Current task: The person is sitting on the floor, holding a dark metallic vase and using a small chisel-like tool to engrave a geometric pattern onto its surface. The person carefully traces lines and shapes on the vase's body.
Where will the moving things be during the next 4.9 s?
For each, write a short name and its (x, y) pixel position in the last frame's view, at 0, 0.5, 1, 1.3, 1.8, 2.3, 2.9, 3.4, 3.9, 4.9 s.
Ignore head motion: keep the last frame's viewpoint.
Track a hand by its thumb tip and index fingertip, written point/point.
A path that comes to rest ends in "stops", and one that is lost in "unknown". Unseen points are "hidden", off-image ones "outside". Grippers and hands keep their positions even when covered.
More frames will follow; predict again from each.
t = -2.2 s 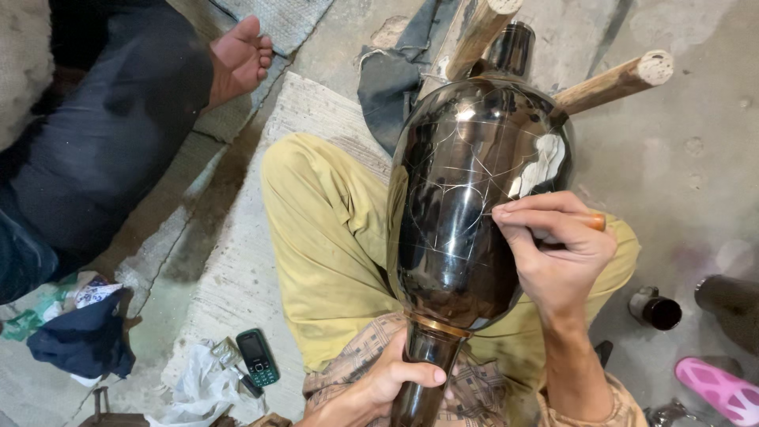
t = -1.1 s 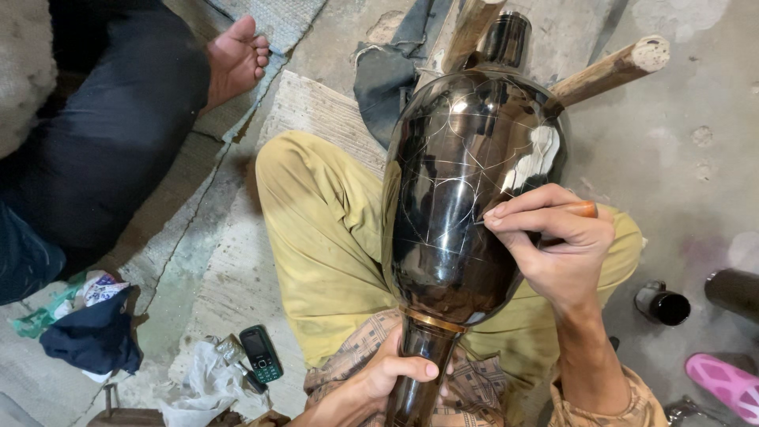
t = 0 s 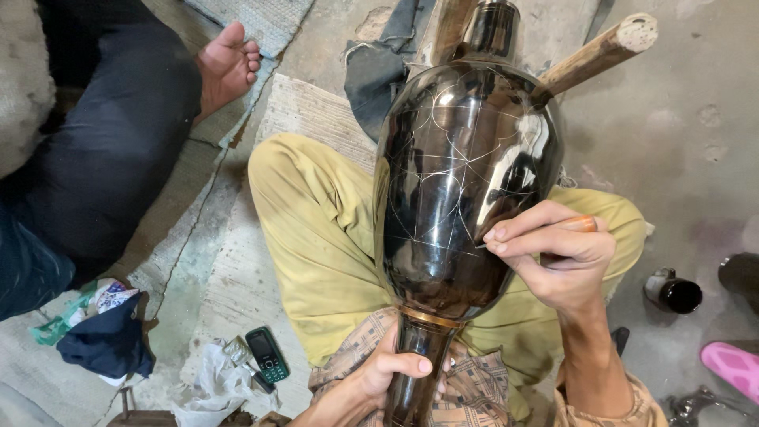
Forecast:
orange-handled engraving chisel: (537, 235) (545, 248) (570, 217) (558, 209) (545, 164) (542, 149) (549, 154) (556, 165) (560, 182) (561, 210)
left hand: (426, 364)/(448, 333) (425, 366)/(450, 338) (422, 365)/(444, 368) (409, 364)/(447, 343) (407, 367)/(446, 337) (410, 364)/(450, 330) (410, 365)/(445, 328) (407, 368)/(448, 342) (409, 365)/(447, 344) (413, 361)/(453, 346)
right hand: (493, 244)/(501, 246) (501, 256)/(510, 259) (528, 214)/(550, 203) (515, 202)/(532, 197) (504, 180)/(509, 170) (503, 170)/(508, 167) (508, 174)/(514, 172) (512, 179)/(521, 178) (517, 188)/(525, 189) (517, 203)/(532, 204)

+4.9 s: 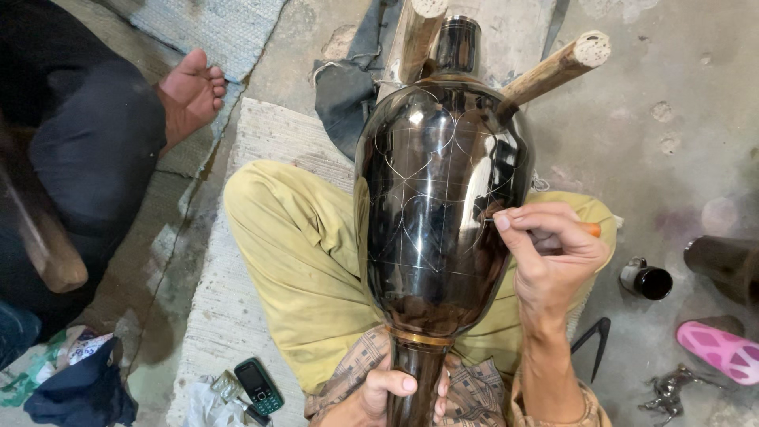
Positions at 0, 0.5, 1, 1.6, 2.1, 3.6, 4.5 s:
orange-handled engraving chisel: (543, 223) (543, 236) (536, 250) (526, 264) (515, 277) (497, 297) (561, 274)
left hand: (412, 380)/(450, 359) (412, 382)/(446, 354) (411, 379)/(444, 358) (409, 380)/(441, 362) (411, 383)/(446, 358) (410, 385)/(439, 355) (413, 398)/(429, 349)
right hand: (501, 218)/(515, 219) (501, 225)/(517, 229) (497, 234)/(511, 243) (486, 247)/(497, 255) (474, 258)/(484, 265) (458, 270)/(468, 281) (528, 257)/(541, 264)

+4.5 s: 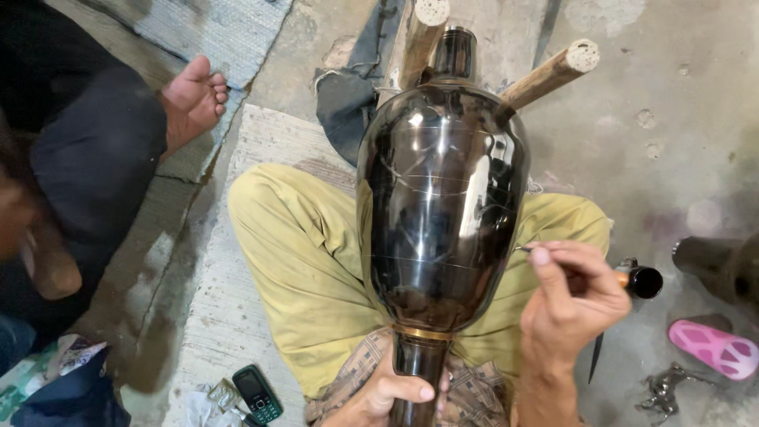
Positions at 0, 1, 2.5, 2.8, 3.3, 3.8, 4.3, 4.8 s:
orange-handled engraving chisel: (573, 263) (499, 208) (495, 212) (494, 210) (492, 211) (493, 216) stops
left hand: (427, 393)/(440, 344) (428, 376)/(445, 336) (424, 375)/(447, 338) stops
right hand: (539, 249)/(552, 255) (457, 203)/(463, 202) (454, 210)/(457, 207) (454, 213)/(457, 210) (454, 215)/(453, 212) (456, 223)/(454, 220) (461, 228)/(457, 229) (463, 228)/(459, 229)

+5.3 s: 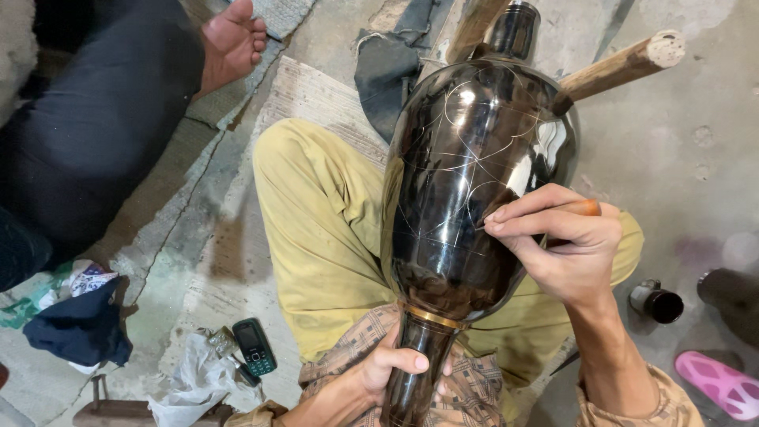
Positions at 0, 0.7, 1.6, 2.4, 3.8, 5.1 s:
orange-handled engraving chisel: (538, 217) (548, 231) (590, 215) (588, 204) (584, 215) (576, 241)
left hand: (423, 361)/(449, 330) (424, 359)/(453, 335) (410, 363)/(444, 364) (414, 356)/(451, 342) (417, 354)/(453, 333) (423, 353)/(452, 334)
right hand: (498, 225)/(498, 226) (503, 240)/(511, 242) (547, 208)/(566, 207) (543, 200)/(560, 200) (546, 202)/(562, 204) (537, 220)/(555, 228)

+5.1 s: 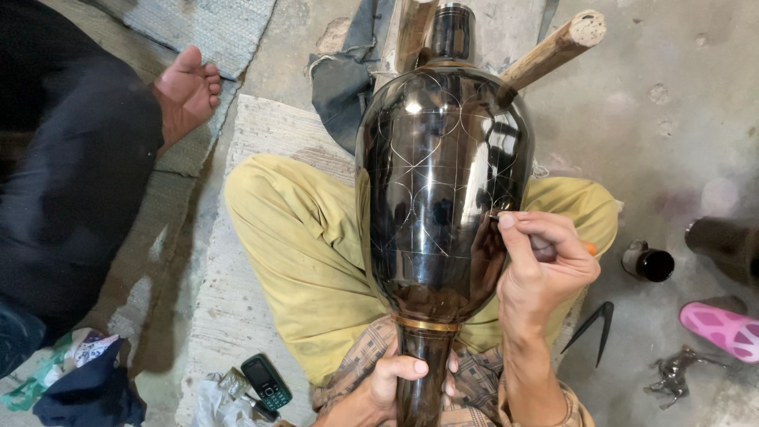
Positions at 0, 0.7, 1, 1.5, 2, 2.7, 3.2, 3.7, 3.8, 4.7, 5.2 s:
orange-handled engraving chisel: (543, 234) (537, 243) (537, 243) (534, 248) (534, 250) (528, 258) (520, 264) (508, 274) (508, 275) (573, 256) (503, 193)
right hand: (503, 218)/(520, 224) (499, 226)/(515, 233) (499, 227)/(513, 234) (496, 229)/(509, 240) (495, 231)/(509, 239) (489, 239)/(500, 250) (482, 246)/(491, 255) (466, 255)/(475, 267) (465, 256)/(474, 268) (542, 248)/(552, 254) (465, 198)/(469, 192)

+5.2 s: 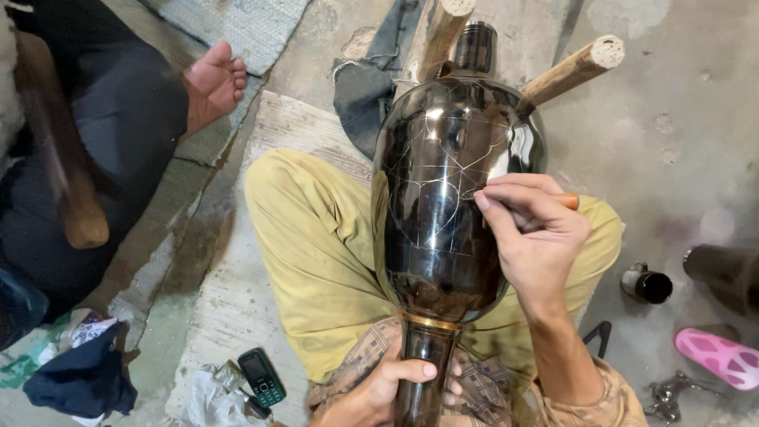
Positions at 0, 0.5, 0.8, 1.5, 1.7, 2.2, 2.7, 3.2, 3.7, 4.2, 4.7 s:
right hand: (485, 202)/(490, 196) (482, 193)/(488, 191) (475, 199)/(480, 195) (477, 197)/(483, 198) (475, 203)/(479, 199) (475, 203)/(478, 202) (478, 203)/(480, 203) (477, 202)/(478, 202) (479, 205)/(480, 203) (480, 212)/(481, 211) (483, 221)/(486, 220)

